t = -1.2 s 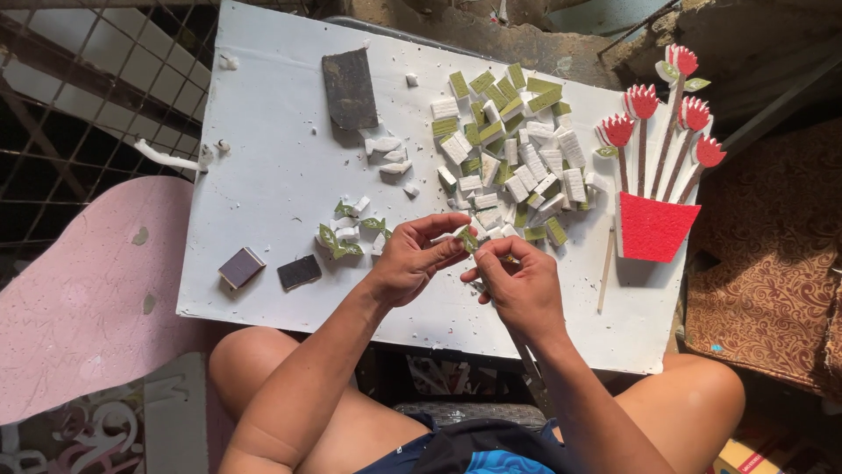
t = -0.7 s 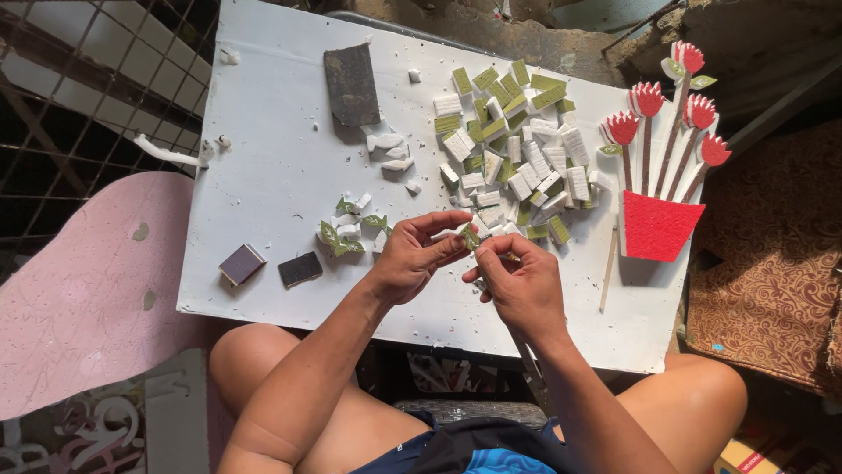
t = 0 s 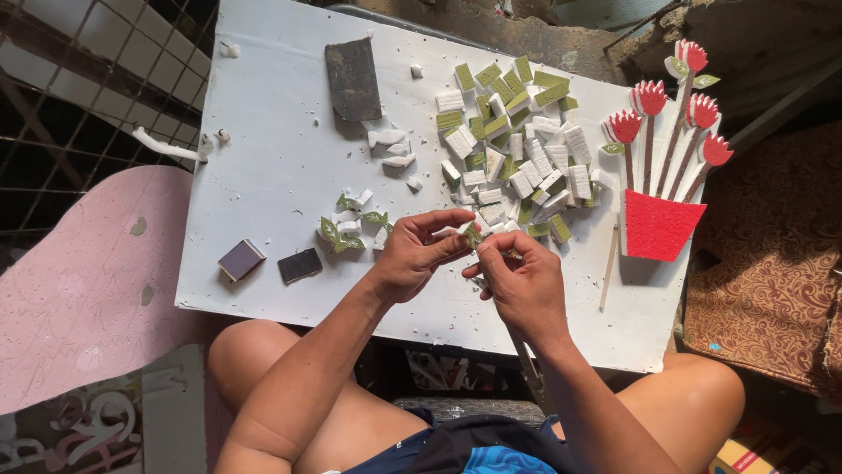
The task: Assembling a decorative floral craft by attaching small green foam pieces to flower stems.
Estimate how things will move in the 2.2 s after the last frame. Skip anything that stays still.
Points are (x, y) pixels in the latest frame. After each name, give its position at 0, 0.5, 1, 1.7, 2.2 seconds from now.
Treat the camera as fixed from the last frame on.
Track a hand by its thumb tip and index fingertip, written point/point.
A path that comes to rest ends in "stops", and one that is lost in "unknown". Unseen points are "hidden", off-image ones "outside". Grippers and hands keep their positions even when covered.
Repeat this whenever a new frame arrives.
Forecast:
right hand: (479, 245)/(477, 257) (494, 239)/(490, 249) (500, 242)/(496, 251) (486, 250)/(484, 253) (485, 251)/(483, 256)

